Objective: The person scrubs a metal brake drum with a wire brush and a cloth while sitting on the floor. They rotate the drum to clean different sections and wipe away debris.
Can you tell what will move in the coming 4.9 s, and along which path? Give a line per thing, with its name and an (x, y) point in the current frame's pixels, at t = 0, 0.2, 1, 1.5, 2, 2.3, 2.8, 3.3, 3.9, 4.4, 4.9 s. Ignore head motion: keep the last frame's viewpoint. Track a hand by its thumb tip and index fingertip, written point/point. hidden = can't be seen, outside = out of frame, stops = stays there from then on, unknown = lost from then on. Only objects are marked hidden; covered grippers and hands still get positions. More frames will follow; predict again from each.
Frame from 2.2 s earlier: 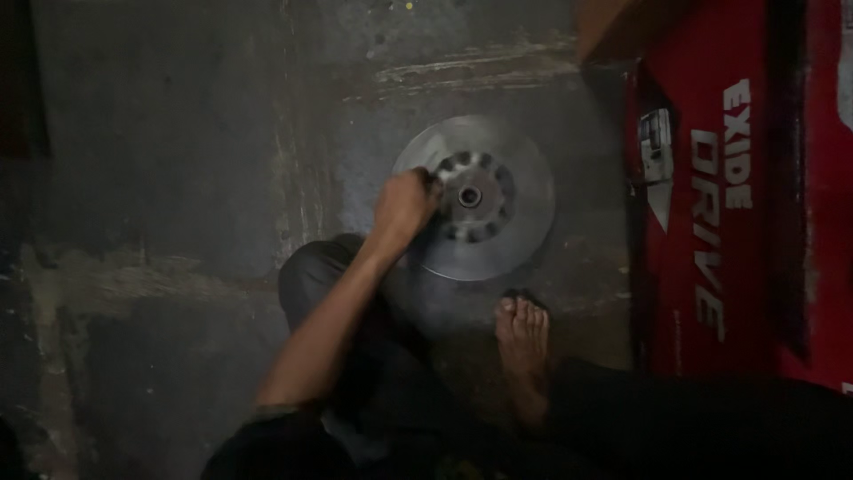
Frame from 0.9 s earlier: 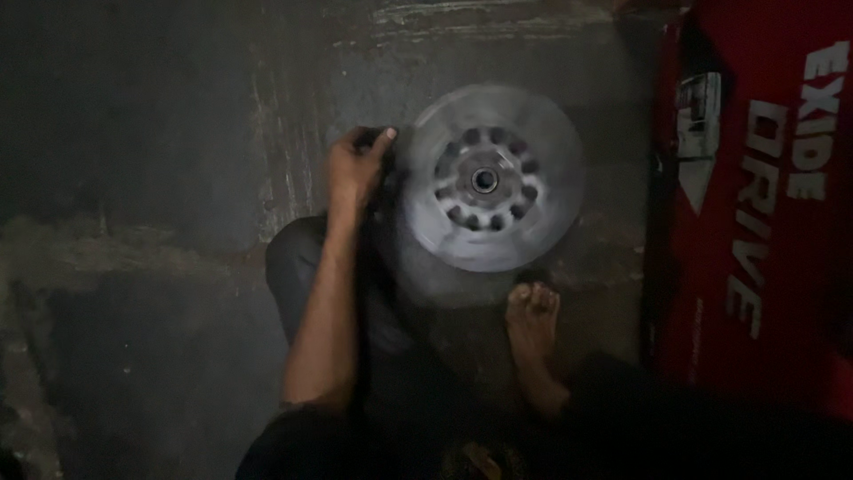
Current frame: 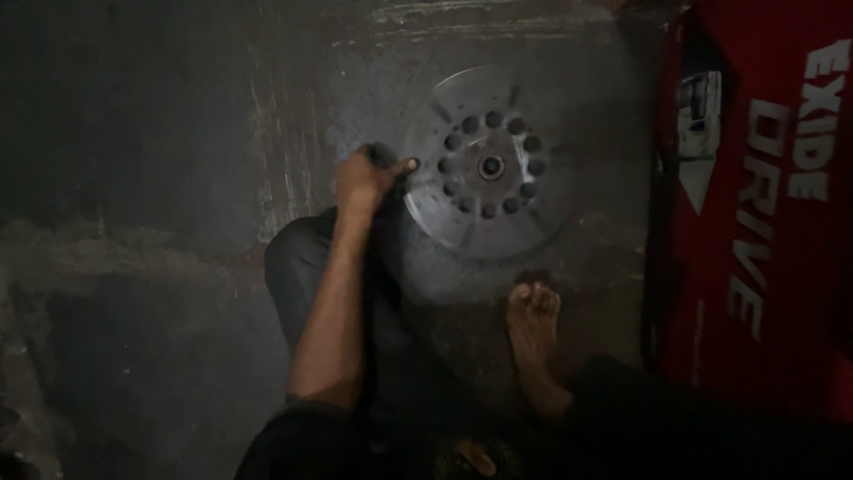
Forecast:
round perforated metal disc: (490, 167) (488, 169) (447, 110) (451, 132) (454, 130) (452, 139) (455, 136) (501, 170) (518, 160) (431, 103) (441, 88)
dark blue cloth: (384, 173) (392, 187) (485, 179) (488, 189) (451, 323) (450, 150) (459, 147) (477, 160) (516, 168) (434, 121) (441, 100)
left hand: (412, 168)/(370, 153) (422, 175)/(401, 166) (480, 194)/(481, 177) (484, 204)/(494, 180) (485, 321)/(490, 309) (434, 146)/(460, 119) (453, 136)/(449, 114) (496, 165)/(482, 143) (511, 175)/(544, 155) (447, 104)/(428, 76) (445, 112)/(444, 64)
right hand: (522, 298)/(524, 290) (521, 294)/(523, 301) (514, 296)/(517, 292) (513, 300)/(516, 290) (509, 311)/(514, 285) (510, 306)/(514, 291) (510, 308)/(513, 294) (512, 302)/(513, 303) (511, 294)/(512, 294) (498, 303)/(496, 298) (533, 186)/(529, 159)

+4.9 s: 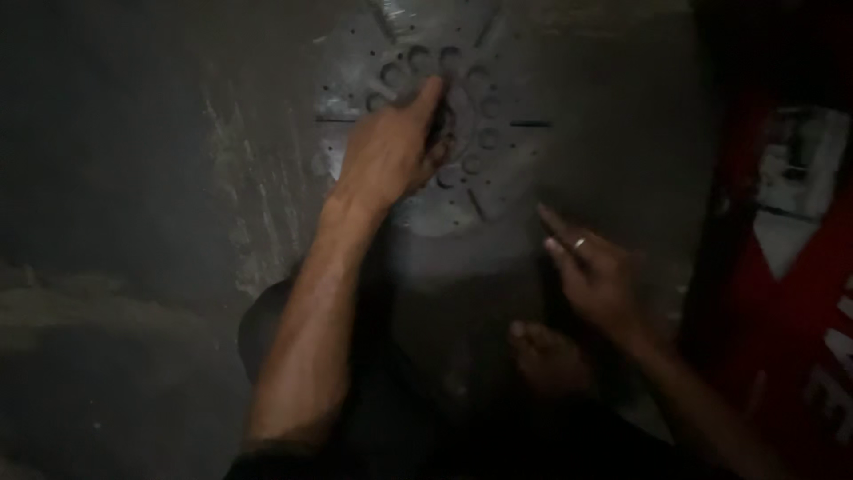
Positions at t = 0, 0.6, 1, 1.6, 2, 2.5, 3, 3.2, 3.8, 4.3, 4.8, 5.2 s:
dark blue cloth: (435, 128) (399, 110) (410, 107) (412, 106) (411, 112) (411, 111) (409, 109) (412, 114) (416, 116) (418, 121) (417, 122) (424, 122)
small green-handled wire brush: (570, 251) (551, 188) (522, 116) (501, 120) (497, 125) (496, 124) (500, 116) (501, 133) (502, 133) (509, 134) (504, 152) (515, 130)
left hand: (441, 144)/(436, 80) (386, 97)/(400, 44) (436, 129)/(444, 70) (434, 133)/(441, 75) (437, 142)/(441, 79) (437, 141)/(439, 81) (436, 139)/(440, 83) (436, 139)/(442, 81) (441, 138)/(435, 90) (440, 145)/(445, 87) (443, 140)/(444, 84) (447, 142)/(445, 89)
right hand: (558, 240)/(553, 207) (535, 174)/(523, 140) (492, 121)/(461, 90) (481, 127)/(448, 98) (475, 125)/(442, 104) (474, 123)/(441, 103) (483, 147)/(452, 115) (484, 136)/(450, 109) (484, 131)/(450, 102) (498, 137)/(472, 112) (489, 142)/(464, 110) (492, 145)/(468, 120)

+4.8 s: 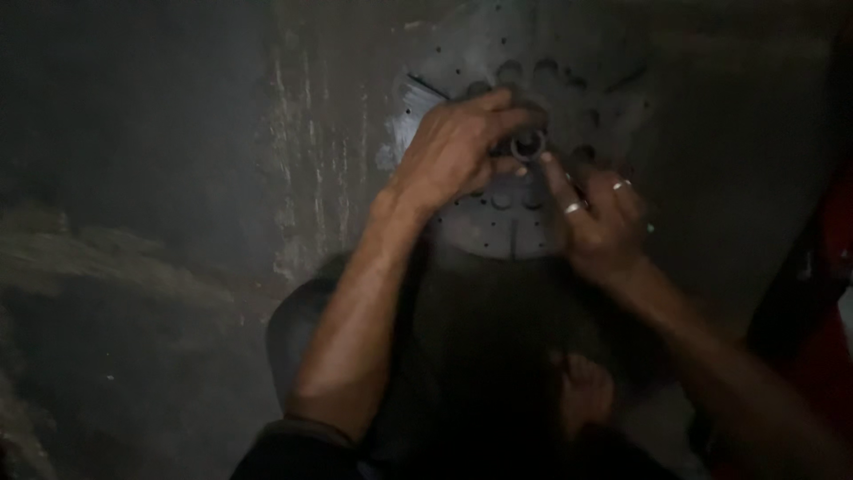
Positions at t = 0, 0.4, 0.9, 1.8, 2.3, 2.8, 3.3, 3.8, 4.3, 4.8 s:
small green-handled wire brush: (586, 193) (603, 173) (602, 183) (617, 171) (610, 196) (611, 199) (612, 201) (600, 204) (594, 210) (594, 213)
right hand: (570, 180)/(553, 143) (571, 182)/(554, 153) (571, 183)/(560, 152) (580, 184)/(572, 148) (596, 192)/(575, 156) (588, 198)/(575, 156) (588, 191)/(577, 153) (578, 192)/(586, 170) (569, 191)/(574, 167) (571, 194)/(578, 169)

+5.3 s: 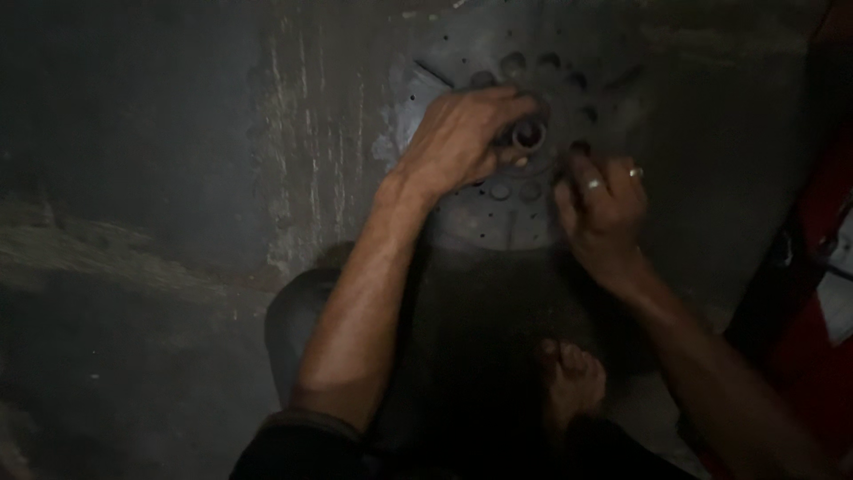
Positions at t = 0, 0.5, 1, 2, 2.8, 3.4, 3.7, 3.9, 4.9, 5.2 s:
small green-handled wire brush: (588, 201) (601, 187) (605, 191) (601, 193) (614, 195) (612, 189) (606, 195) (594, 213) (580, 220) (578, 227)
left hand: (524, 160)/(536, 102) (524, 155)/(544, 98) (523, 162)/(542, 108) (524, 160)/(545, 102) (512, 155)/(545, 114) (515, 162)/(543, 120) (520, 161)/(541, 108) (518, 157)/(543, 106) (530, 170)/(539, 105) (529, 178)/(539, 115)
right hand: (564, 183)/(572, 157) (573, 172)/(584, 153) (576, 176)/(588, 152) (577, 177)/(584, 153) (592, 179)/(595, 154) (595, 190)/(586, 158) (590, 194)/(581, 163) (582, 195)/(577, 160) (571, 208)/(569, 179) (569, 207)/(567, 177)

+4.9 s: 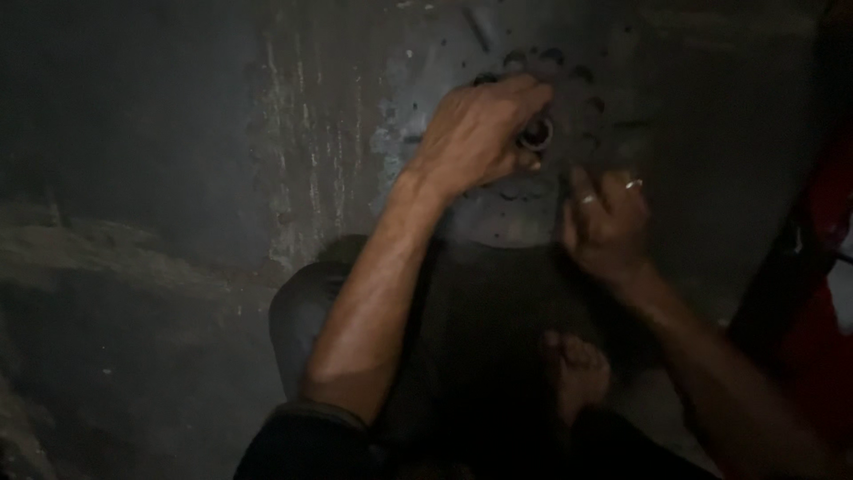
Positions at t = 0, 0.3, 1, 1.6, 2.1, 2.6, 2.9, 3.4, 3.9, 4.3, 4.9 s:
round perforated metal disc: (533, 129) (531, 135) (530, 147) (529, 144) (533, 147) (536, 142) (539, 135) (541, 139) (544, 137) (537, 144) (533, 145)
small green-handled wire brush: (586, 213) (585, 220) (592, 220) (594, 214) (587, 223) (575, 235) (589, 231) (594, 224) (591, 220) (580, 227) (572, 232)
left hand: (536, 164)/(545, 97) (535, 172)/(546, 107) (530, 173)/(544, 121) (534, 171)/(530, 134) (535, 170)/(533, 127) (537, 167)/(538, 122) (547, 161)/(543, 115) (546, 170)/(549, 100) (540, 168)/(552, 115) (540, 171)/(559, 96) (538, 173)/(560, 115)
right hand: (577, 202)/(576, 172) (575, 200)/(574, 170) (580, 203)/(576, 175) (574, 212)/(569, 178) (573, 219)/(571, 186) (561, 222)/(562, 190) (579, 217)/(572, 189) (573, 211)/(578, 188) (564, 208)/(572, 187) (563, 208)/(569, 184) (559, 217)/(567, 197)

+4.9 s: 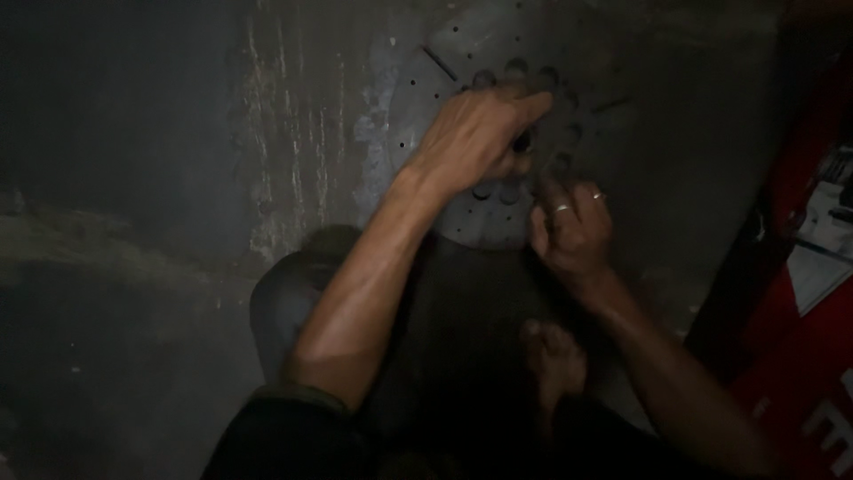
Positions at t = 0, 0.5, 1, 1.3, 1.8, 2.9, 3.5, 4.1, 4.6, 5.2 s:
dark blue cloth: hidden hidden hidden hidden hidden hidden (481, 86) (518, 121) stops
small green-handled wire brush: (553, 223) (545, 222) (562, 223) (560, 224) (556, 224) (555, 221) (583, 189) (576, 210) (590, 222) (588, 208)
left hand: (521, 164)/(543, 107) (520, 156)/(542, 96) (523, 162)/(540, 102) (522, 165)/(546, 96) (522, 163)/(544, 99) (525, 158)/(536, 110) (501, 41)/outside (524, 159)/(553, 96) (535, 158)/(557, 80) (537, 162)/(542, 100)
right hand: (541, 208)/(549, 188) (544, 200)/(546, 181) (549, 209)/(551, 181) (543, 210)/(544, 182) (549, 207)/(555, 195) (542, 205)/(547, 177) (572, 180)/(566, 142) (564, 191)/(561, 158) (576, 196)/(574, 170) (578, 191)/(583, 170)

